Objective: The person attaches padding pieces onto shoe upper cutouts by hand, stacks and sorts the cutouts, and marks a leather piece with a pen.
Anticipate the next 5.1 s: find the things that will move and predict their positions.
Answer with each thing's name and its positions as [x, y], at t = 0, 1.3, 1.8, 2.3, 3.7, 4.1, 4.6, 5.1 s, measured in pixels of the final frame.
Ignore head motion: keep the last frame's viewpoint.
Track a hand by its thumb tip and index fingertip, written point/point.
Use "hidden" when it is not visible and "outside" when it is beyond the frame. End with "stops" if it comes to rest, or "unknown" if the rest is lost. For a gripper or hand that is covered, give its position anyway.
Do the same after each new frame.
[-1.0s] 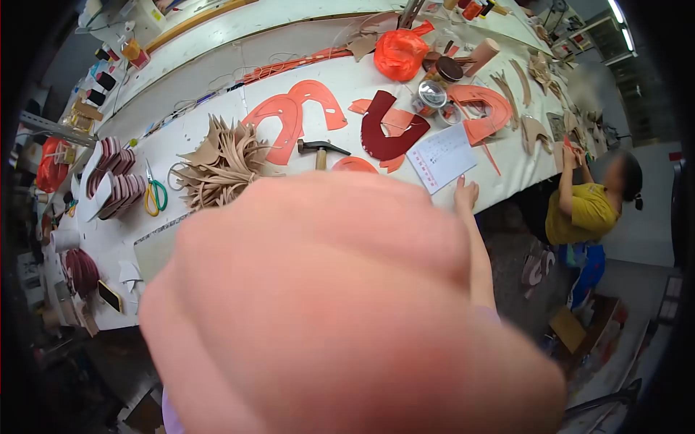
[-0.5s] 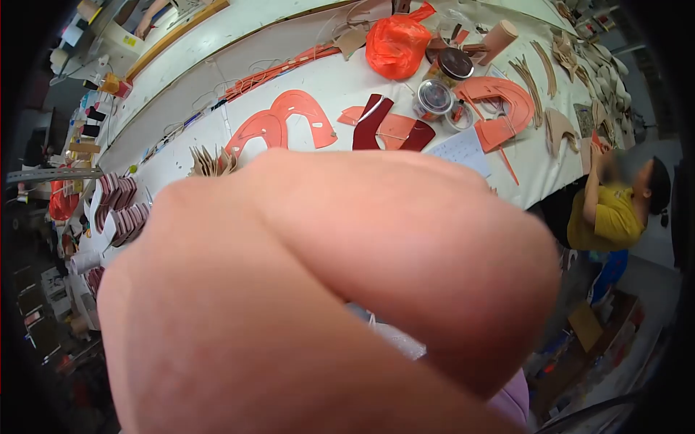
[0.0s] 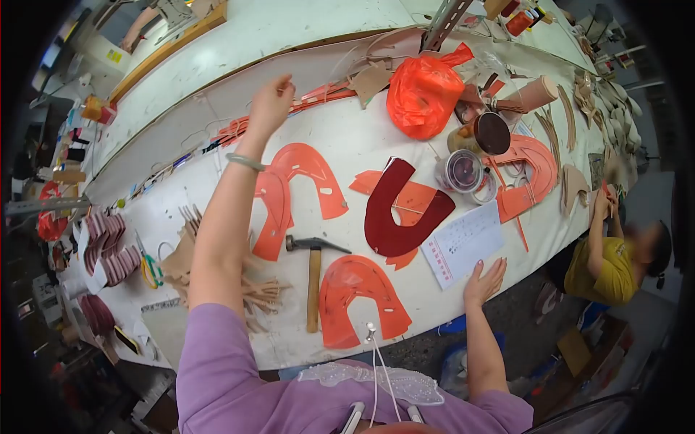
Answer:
black metal pronged punch tool: hidden hidden [344, 90] [343, 84] [367, 160] [457, 193] [539, 238] [519, 250]
small clear plastic wrapper: hidden hidden hidden hidden [329, 133] [422, 164] [523, 221] [509, 234]
left hand: [297, 85]/[293, 75] [338, 85]/[337, 86] [329, 98]/[330, 97] [327, 82]/[323, 74] [347, 137]/[346, 132] [435, 169]/[439, 169] [530, 227]/[531, 228] [513, 236]/[514, 239]

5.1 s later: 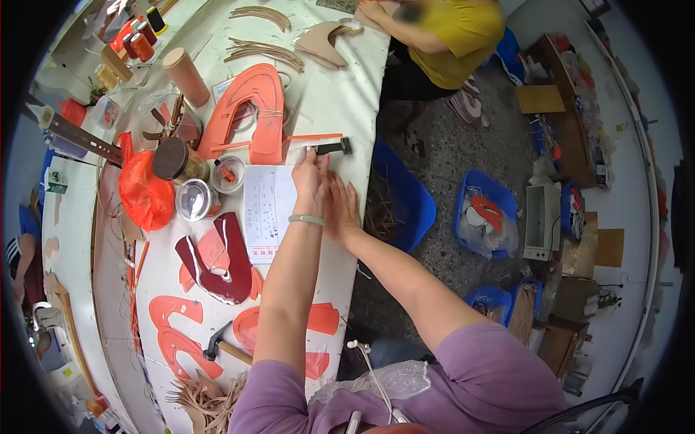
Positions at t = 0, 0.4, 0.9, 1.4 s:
small clear plastic wrapper: [299, 156] [260, 176] [403, 198] hidden
left hand: [303, 153]/[310, 151] [262, 184]/[261, 171] [385, 216]/[382, 189] [166, 170]/[142, 153]

